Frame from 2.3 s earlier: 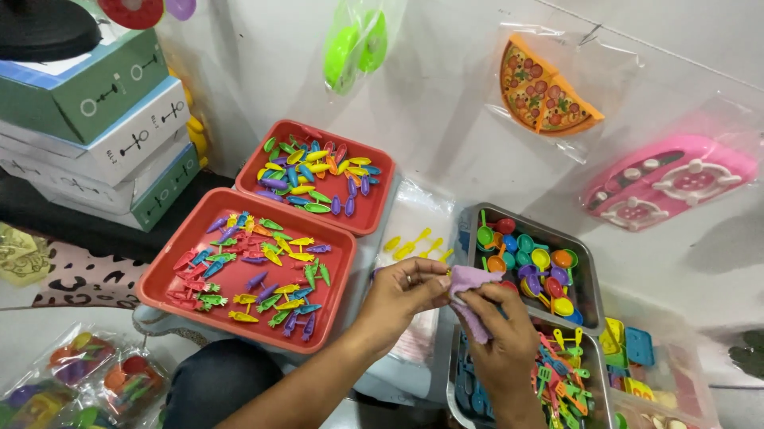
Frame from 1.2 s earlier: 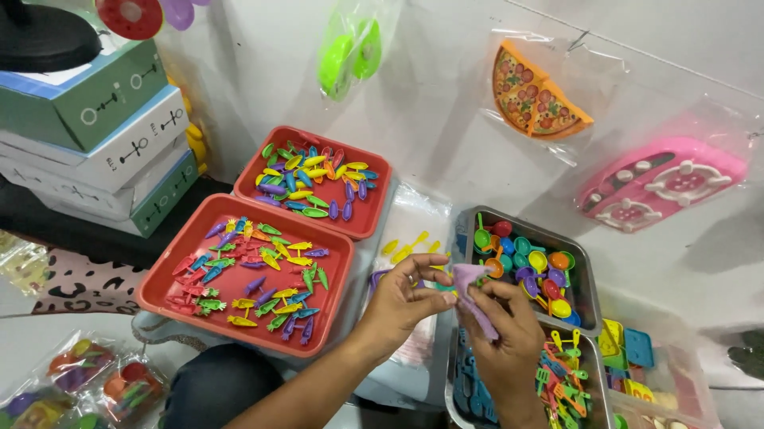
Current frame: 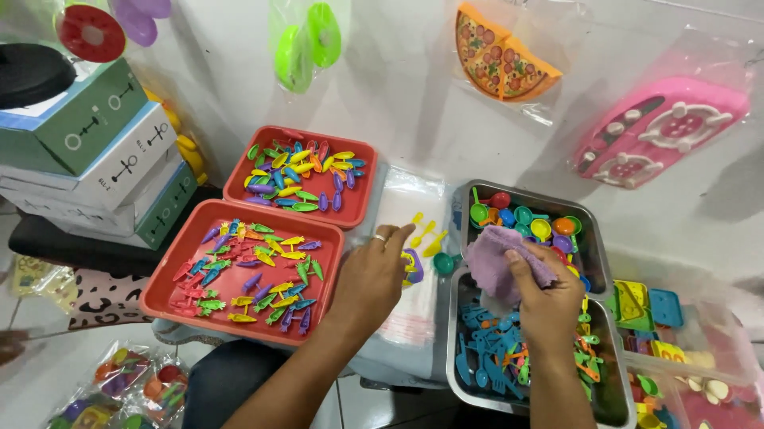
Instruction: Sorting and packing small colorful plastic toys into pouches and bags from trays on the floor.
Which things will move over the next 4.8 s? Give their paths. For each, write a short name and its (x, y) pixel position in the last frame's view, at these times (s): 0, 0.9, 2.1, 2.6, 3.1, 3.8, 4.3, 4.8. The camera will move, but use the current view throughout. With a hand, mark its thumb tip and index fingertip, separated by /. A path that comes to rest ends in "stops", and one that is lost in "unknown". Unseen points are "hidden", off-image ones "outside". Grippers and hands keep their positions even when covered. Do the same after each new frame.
purple cleaning cloth: (501, 262) (474, 290) (488, 191) (452, 196) stops
purple toy stove: (413, 267) (413, 267) (413, 267) (407, 258) (400, 228) (404, 236) stops
clear plastic bag: (411, 304) (411, 304) (411, 304) (411, 304) (411, 304) (390, 289) (398, 281) (236, 230)
yellow toy pot: (407, 261) (397, 240) stops
left hand: (399, 262)/(410, 228) (465, 315)/(460, 261) (382, 272)/(388, 231) (374, 251)/(381, 223) (371, 254)/(385, 218) (378, 274)/(403, 246) (402, 262)/(400, 257) (309, 206)/(321, 207)
right hand: (510, 260)/(512, 245) (489, 294)/(492, 266) (504, 181)/(515, 173) (417, 280)/(411, 252) (412, 272)/(410, 248) (429, 274)/(424, 273) (425, 250)/(426, 238) (417, 239)/(414, 218)

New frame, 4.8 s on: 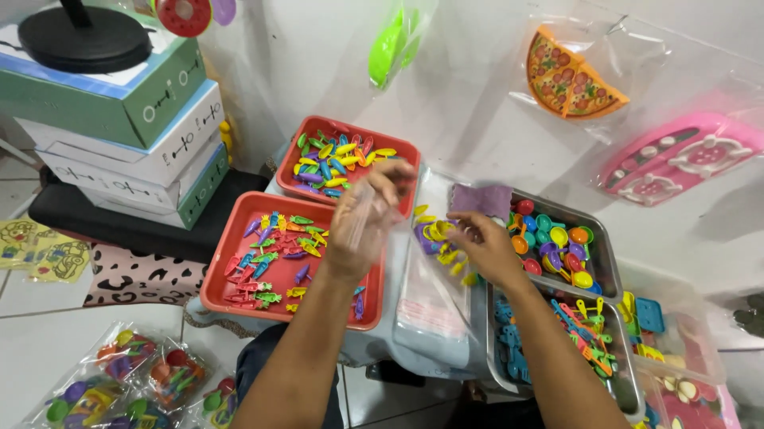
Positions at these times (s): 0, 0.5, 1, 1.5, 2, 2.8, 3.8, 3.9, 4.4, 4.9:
purple toy stove: (434, 235) (434, 235) (434, 235) (434, 235) (446, 232) (555, 236) (539, 260) (538, 260) (530, 261) (527, 267)
clear plastic bag: (380, 224) (453, 268) (501, 303) (430, 240) (409, 302) (471, 303) (552, 310) (551, 311) stops
left hand: (391, 206)/(399, 208) (420, 222)/(445, 210) (483, 292)/(481, 287) (424, 240)/(428, 236) (426, 248)/(432, 244) (465, 283)/(472, 283) (500, 310)/(503, 303) (500, 310)/(502, 303) (497, 308)/(498, 303) (497, 305)/(496, 300)
right hand: (451, 245)/(446, 225) (459, 291)/(468, 274) (482, 294)/(493, 266) (479, 264)/(478, 235) (456, 260)/(446, 215) (559, 259)/(556, 220) (540, 288)/(553, 243) (539, 288)/(555, 235) (534, 291)/(543, 236) (536, 290)/(533, 243)

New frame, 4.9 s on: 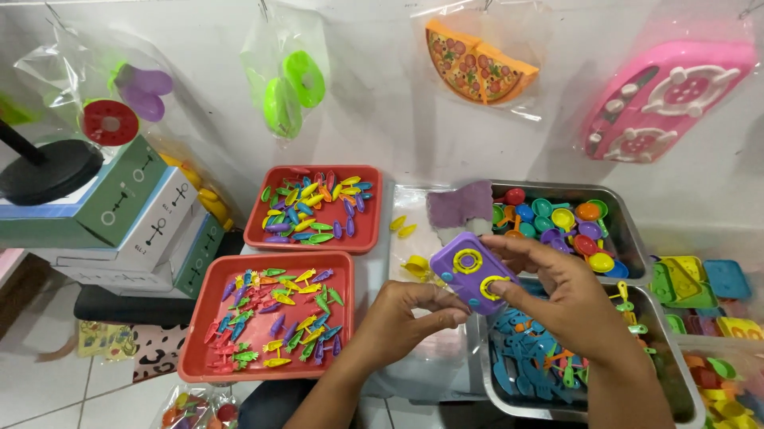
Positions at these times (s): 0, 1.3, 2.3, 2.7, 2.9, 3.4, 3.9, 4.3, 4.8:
purple toy stove: (473, 274) (474, 284) (464, 293) (466, 295) (467, 299) (453, 292) (455, 297) (451, 306) (444, 312)
left hand: (460, 319)/(461, 313) (460, 317)/(470, 308) (451, 297)/(463, 291) (453, 298)/(463, 296) (453, 298)/(465, 291) (443, 291)/(454, 272) (442, 288)/(455, 278) (439, 286)/(454, 285) (440, 300)/(444, 265)
right hand: (496, 295)/(485, 242) (496, 287)/(486, 258) (476, 309)/(467, 275) (473, 306)/(451, 275) (472, 310)/(447, 280) (488, 283)/(479, 266) (488, 277)/(484, 275) (475, 295)/(473, 284) (475, 296)/(474, 292)

